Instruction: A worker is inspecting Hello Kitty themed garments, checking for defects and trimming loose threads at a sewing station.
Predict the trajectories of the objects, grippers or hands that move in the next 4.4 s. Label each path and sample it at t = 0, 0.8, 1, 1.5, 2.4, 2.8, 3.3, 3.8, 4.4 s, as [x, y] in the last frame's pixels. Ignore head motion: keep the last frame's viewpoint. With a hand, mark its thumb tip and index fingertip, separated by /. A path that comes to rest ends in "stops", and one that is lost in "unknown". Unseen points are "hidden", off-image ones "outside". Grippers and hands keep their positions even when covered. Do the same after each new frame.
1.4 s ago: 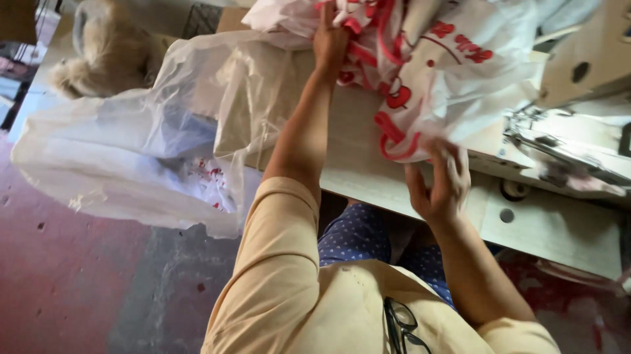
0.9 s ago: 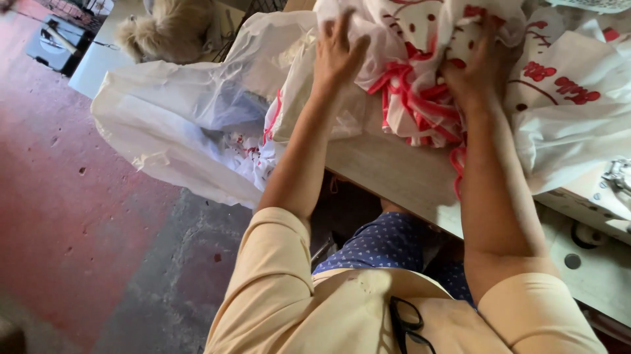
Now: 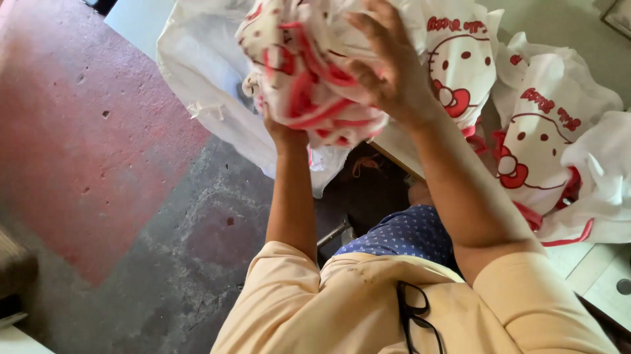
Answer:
bunch of white Hello Kitty garments with red trim: [311, 74] [382, 54] [319, 20] outside hidden hidden hidden hidden hidden
loose white Hello Kitty garments with red trim: [547, 148] [547, 148] [583, 149] [544, 107] [442, 39] stops
left hand: [285, 93]/[278, 76] [387, 61]/[376, 30] [269, 27]/[241, 12] [390, 63]/[374, 35] [537, 205]/[565, 186] [549, 206]/[566, 182] [539, 196]/[562, 175] [581, 234]/[611, 230] outside
right hand: [349, 62]/[346, 18] [423, 46]/[428, 12] [483, 111]/[500, 73] [421, 84]/[459, 40] outside outside outside outside outside

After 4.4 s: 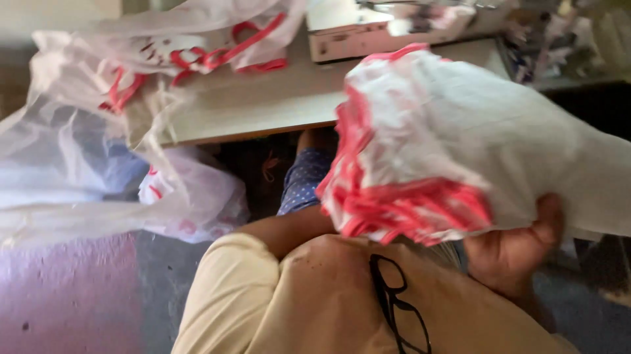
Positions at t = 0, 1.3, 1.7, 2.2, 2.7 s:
stack of white garments with red trim: [454, 148] [148, 81] [145, 57] stops
single inside-out Hello Kitty top: hidden [226, 79] [228, 72] [228, 69] [283, 125]
left hand: [351, 202]/[370, 177] [295, 93]/[300, 77] [300, 87]/[293, 77] [304, 85]/[306, 74] [226, 192]/[235, 180]
right hand: [549, 198]/[526, 148] [334, 66]/[325, 68] [324, 81]/[310, 60] [318, 82]/[306, 49] [411, 116]/[401, 128]

